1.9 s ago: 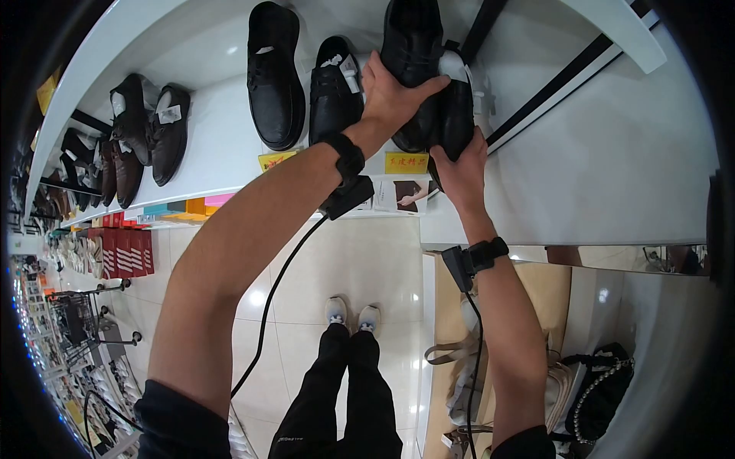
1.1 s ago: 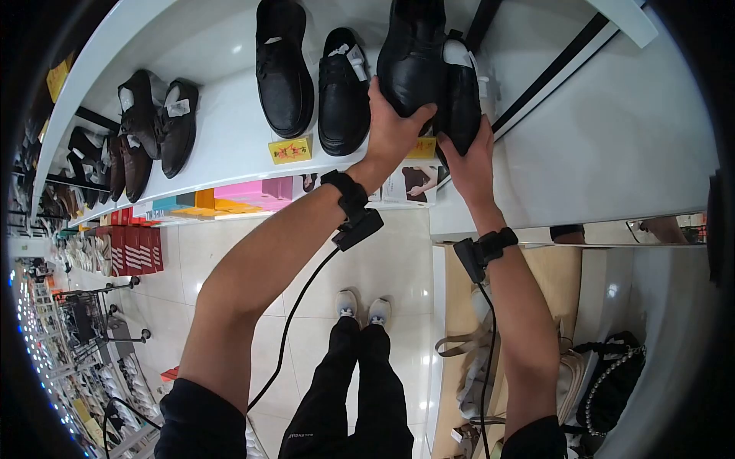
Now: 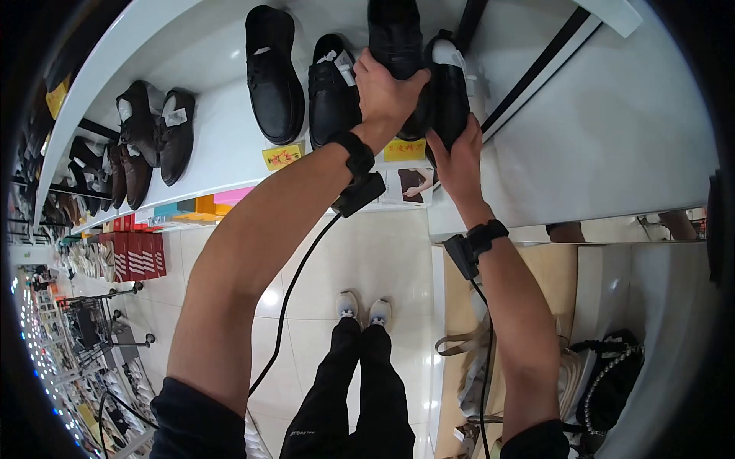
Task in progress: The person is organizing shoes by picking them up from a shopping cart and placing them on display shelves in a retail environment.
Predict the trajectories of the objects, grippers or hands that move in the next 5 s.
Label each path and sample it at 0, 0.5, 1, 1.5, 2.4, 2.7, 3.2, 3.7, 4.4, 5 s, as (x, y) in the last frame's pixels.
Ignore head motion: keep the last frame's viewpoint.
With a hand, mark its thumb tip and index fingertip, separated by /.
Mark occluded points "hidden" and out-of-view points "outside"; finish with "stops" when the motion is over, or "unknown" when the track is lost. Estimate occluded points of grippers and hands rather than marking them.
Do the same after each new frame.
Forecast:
black leather dress shoe: (396, 40) (395, 43) (397, 42) (394, 39) (395, 39) (392, 59) (391, 68) stops
left hand: (427, 77)/(367, 50) (428, 76)/(368, 51) (427, 73)/(367, 43) (424, 70)/(366, 40) (425, 73)/(363, 40) (414, 97)/(359, 72) (377, 204)/(363, 169) (351, 292)/(355, 271) (169, 444)/(164, 436) (104, 423)/(100, 417)
right hand: (429, 132)/(470, 111) (429, 133)/(472, 111) (401, 166)/(417, 149) (390, 175)/(420, 145) (385, 181)/(422, 143) (386, 186)/(422, 146) (404, 188)/(424, 157) (427, 182)/(439, 171) (412, 359)/(414, 335) (134, 394)/(135, 375)

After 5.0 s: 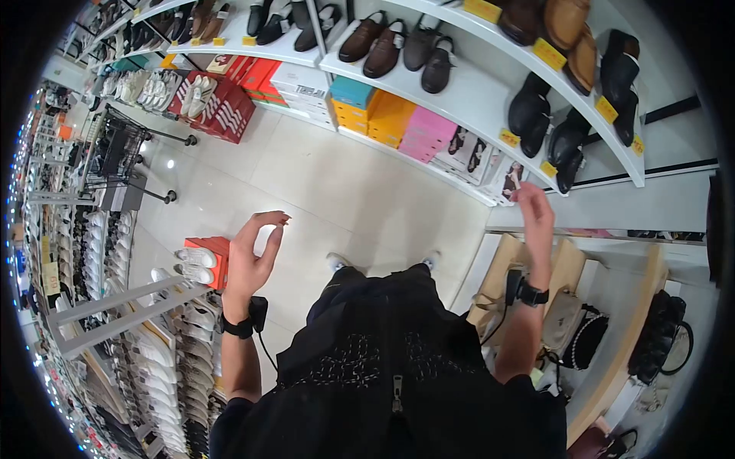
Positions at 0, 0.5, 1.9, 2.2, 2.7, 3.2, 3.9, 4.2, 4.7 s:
black slip-on loafer: hidden hidden (106, 126) (106, 126) (110, 127) (109, 126) (124, 126) (118, 126) (101, 123)
left hand: (280, 230)/(281, 219) (150, 183)/(150, 172) (67, 174)/(68, 174) (62, 158)/(63, 158) (79, 145)/(80, 145) (103, 137)/(105, 142) (114, 133)/(118, 140) (114, 133)/(116, 145) (92, 134)/(97, 138)
right hand: (520, 195)/(518, 187) (339, 82)/(340, 75) (80, 101)/(82, 101) (69, 110)/(71, 110) (108, 132)/(108, 132) (109, 129)/(110, 121) (121, 135)/(130, 132) (115, 133)/(125, 126) (98, 126)/(107, 128)

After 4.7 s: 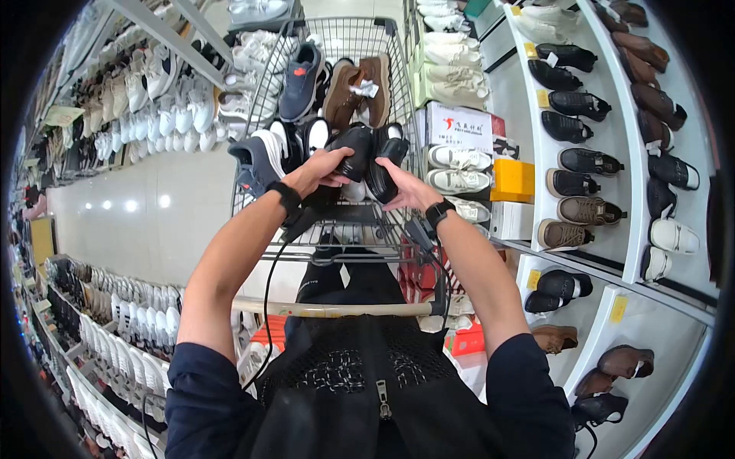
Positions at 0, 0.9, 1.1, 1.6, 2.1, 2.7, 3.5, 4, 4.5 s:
black slip-on loafer: (351, 151) (492, 308) (487, 379) (473, 434) outside outside (613, 367) (653, 338) (655, 317)
black slip-on loafer: (387, 161) (530, 372) (485, 413) outside outside outside (585, 388) (613, 344) (618, 333)
left hand: (353, 150)/(347, 166) (368, 393)/(437, 323) (382, 431)/(452, 378) outside/(439, 430) outside outside (600, 383)/(626, 357) (648, 355)/(657, 330) (650, 334)/(658, 311)
right hand: (379, 158)/(377, 179) (440, 412)/(523, 383) (430, 450)/(497, 426) outside outside outside (578, 414)/(586, 401) (615, 361)/(611, 347) (616, 345)/(608, 341)

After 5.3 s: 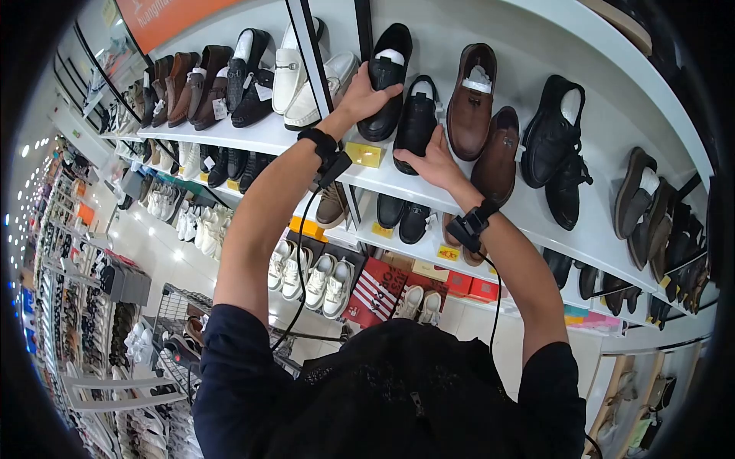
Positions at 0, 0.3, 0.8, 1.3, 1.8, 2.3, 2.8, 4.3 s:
black slip-on loafer: (385, 83) (378, 86) (382, 85) (381, 87) (383, 86) (376, 102) stops
gray sneaker with white sole: (221, 424) (221, 424) (221, 424) (221, 424) (221, 424) (221, 424) (221, 424) (214, 406)
left hand: (402, 86)/(370, 64) (395, 92)/(359, 71) (399, 91)/(369, 69) (395, 95)/(356, 76) (385, 137)/(352, 105) (424, 225)/(432, 215) (327, 452)/(335, 447) (212, 410)/(205, 409)
right hand: (395, 153)/(442, 127) (394, 152)/(441, 125) (397, 147)/(441, 125) (397, 146)/(441, 124) (400, 145)/(444, 125) (444, 236)/(454, 202) (352, 361)/(338, 356) (201, 386)/(208, 386)

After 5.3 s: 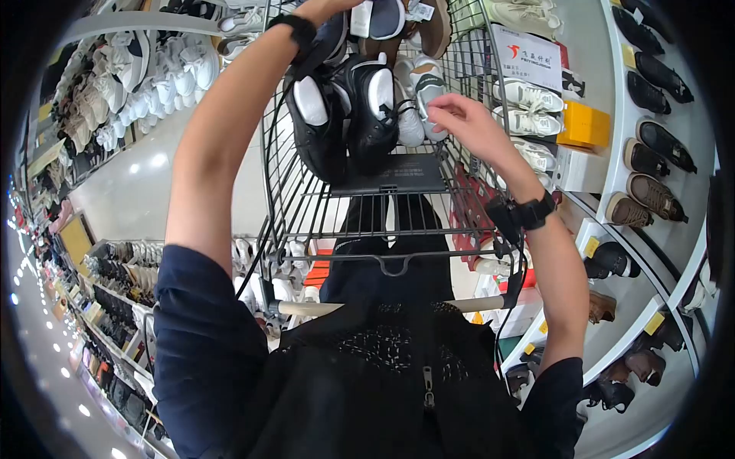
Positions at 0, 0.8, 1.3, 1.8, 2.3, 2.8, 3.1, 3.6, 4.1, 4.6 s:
gray sneaker with white sole: (386, 16) outside outside outside outside outside outside outside hidden hidden
black lace-up shoe: (317, 126) (324, 129) (361, 259) (410, 438) outside outside outside (483, 452) (513, 442) (495, 446)
black lace-up shoe: (371, 112) (380, 114) (466, 187) (521, 361) (495, 426) (475, 447) (467, 450) (475, 441) (500, 436) (482, 443)
left hand: outside (349, 145)/(328, 154) (326, 253)/(332, 195) (344, 370)/(360, 328) (392, 411)/(435, 401) (434, 439)/(466, 431) (448, 444)/(472, 434) (485, 444)/(493, 431) (511, 432)/(520, 423) (489, 436)/(504, 429)
right hand: (425, 113)/(429, 106) (378, 125)/(386, 106) (498, 215)/(475, 181) (452, 393)/(520, 361) (440, 432)/(492, 419) (452, 450)/(479, 447) (454, 456)/(471, 449) (462, 448)/(478, 441) (492, 441)/(501, 435) (473, 446)/(484, 443)

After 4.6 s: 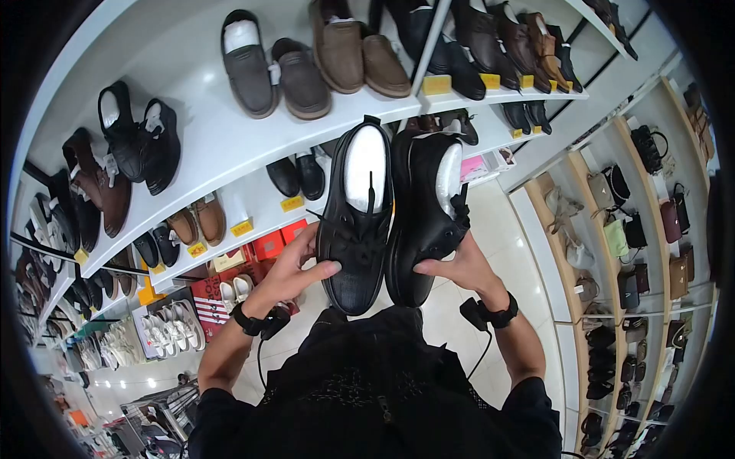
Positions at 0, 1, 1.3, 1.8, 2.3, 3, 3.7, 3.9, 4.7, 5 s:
black lace-up shoe: (357, 218) (516, 255) (533, 218) (541, 167) (559, 159) (579, 175) (579, 160) (578, 162) (568, 185) (541, 199)
black lace-up shoe: (426, 216) (551, 249) (562, 215) (569, 171) (576, 158) (584, 165) (593, 154) (594, 155) (582, 168) (562, 179)
left hand: (337, 268)/(330, 216) (527, 279)/(501, 248) (544, 246)/(533, 222) (554, 189)/(540, 171) (571, 168)/(545, 146) (590, 186)/(564, 166) (587, 162)/(563, 147) (584, 165)/(562, 151) (565, 180)/(556, 170) (533, 196)/(533, 180)
right hand: (415, 269)/(430, 201) (553, 266)/(551, 235) (565, 232)/(562, 203) (574, 203)/(570, 164) (584, 179)/(580, 149) (595, 182)/(585, 154) (598, 161)/(592, 142) (600, 161)/(595, 143) (591, 174)/(579, 153) (585, 188)/(565, 165)

